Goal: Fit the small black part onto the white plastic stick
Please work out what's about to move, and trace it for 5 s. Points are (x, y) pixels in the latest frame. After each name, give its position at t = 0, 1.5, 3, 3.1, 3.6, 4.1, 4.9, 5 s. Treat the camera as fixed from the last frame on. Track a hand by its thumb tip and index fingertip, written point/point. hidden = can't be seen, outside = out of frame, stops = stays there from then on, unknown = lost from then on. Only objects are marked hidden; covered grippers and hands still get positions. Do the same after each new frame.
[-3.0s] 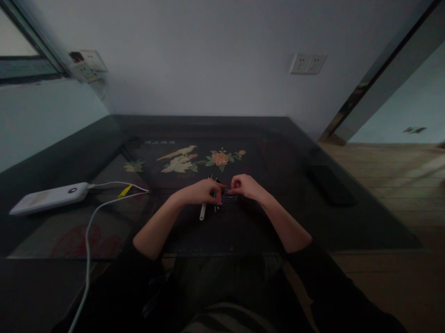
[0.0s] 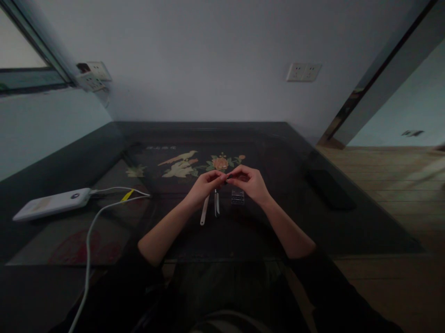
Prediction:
small black razor cartridge: (226, 179) hidden (227, 175) (227, 175) (228, 175) (229, 176) (220, 168) (221, 167)
left hand: (227, 176)/(226, 179) (230, 181)/(230, 177) (226, 176)/(223, 175) (224, 173)/(222, 173) (224, 175)/(232, 177) (226, 176)/(232, 179) (218, 170)/(221, 167) (220, 171)/(222, 167)
right hand: (227, 180)/(229, 177) (229, 181)/(225, 179) (228, 179)/(226, 175) (228, 178)/(227, 175) (227, 178)/(228, 174) (227, 179)/(227, 176) (211, 199)/(215, 193) (212, 198)/(216, 193)

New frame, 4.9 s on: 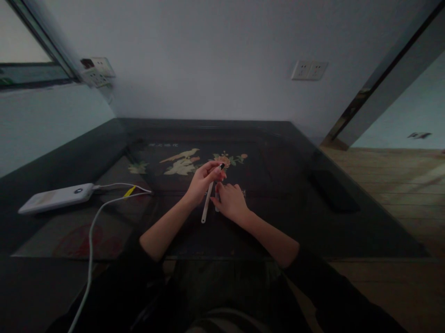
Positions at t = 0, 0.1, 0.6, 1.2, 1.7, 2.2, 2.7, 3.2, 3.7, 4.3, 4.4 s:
silver and black razor handle: (216, 196) (217, 196) (217, 203) (225, 185) (236, 171) (235, 169) (238, 172) stops
left hand: (221, 169)/(223, 166) (222, 170)/(224, 166) (226, 177)/(226, 167) (223, 175)/(222, 164) (218, 165)/(217, 160) (220, 169)/(219, 160) (225, 177)/(223, 161) stops
right hand: (213, 197)/(217, 192) (214, 197)/(217, 191) (212, 198)/(218, 196) (223, 181)/(229, 173) (234, 169)/(232, 171) (232, 173)/(229, 172) stops

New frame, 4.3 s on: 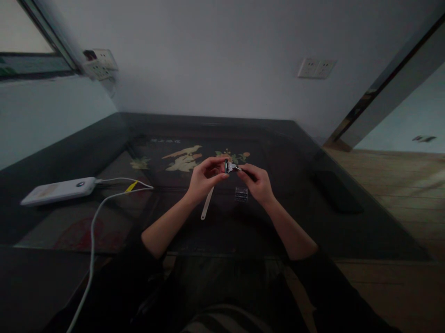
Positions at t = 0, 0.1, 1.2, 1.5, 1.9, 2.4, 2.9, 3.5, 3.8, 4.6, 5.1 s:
small black razor cartridge: (227, 166) (227, 166) (226, 165) (226, 165) (226, 165) (227, 164) (226, 165) (226, 165) (226, 165) (228, 164) (245, 152)
right hand: (237, 172)/(233, 171) (237, 172)/(233, 171) (236, 172)/(232, 169) (237, 172)/(232, 170) (237, 172)/(232, 172) (237, 171)/(233, 169) (236, 172)/(232, 170) (236, 172)/(233, 171) (236, 173)/(233, 171) (235, 173)/(232, 169) (241, 163)/(240, 167)

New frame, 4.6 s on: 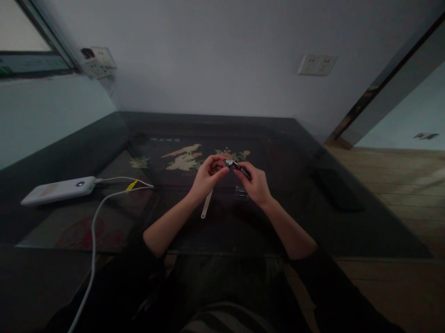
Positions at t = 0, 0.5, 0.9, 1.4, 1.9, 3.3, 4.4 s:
small black razor cartridge: (228, 163) (245, 151) (239, 157) (232, 161) (231, 163) (239, 173) (248, 177)
silver and black razor handle: (241, 170) (244, 173) (236, 178) (234, 179) (233, 183) (239, 193) (247, 199)
clear plastic cartridge case: (241, 191) (241, 191) (241, 191) (241, 191) (242, 191) (288, 192) (287, 192)
left hand: (228, 169)/(225, 161) (227, 168)/(229, 168) (237, 179)/(236, 183) (236, 180)/(234, 180) (235, 181)/(232, 184) (240, 191)/(236, 193) (249, 198)/(245, 198)
right hand: (235, 172)/(232, 168) (241, 161)/(240, 166) (234, 169)/(235, 172) (231, 173)/(230, 169) (240, 198)/(237, 185) (284, 198)/(281, 186) (283, 199)/(279, 189)

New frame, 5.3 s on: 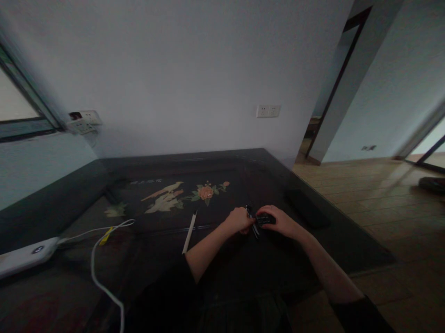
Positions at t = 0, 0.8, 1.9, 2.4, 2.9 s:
white plastic stick: (189, 233) (186, 239) (246, 226) (243, 228) (242, 227)
left hand: (256, 221)/(250, 229) (195, 221)/(186, 228) (242, 216)/(239, 223) (242, 216)/(238, 220) (241, 215)/(237, 224)
right hand: (262, 226)/(257, 216) (262, 223)/(258, 212) (262, 218)/(259, 214) (263, 217)/(260, 213) (264, 215)/(261, 211)

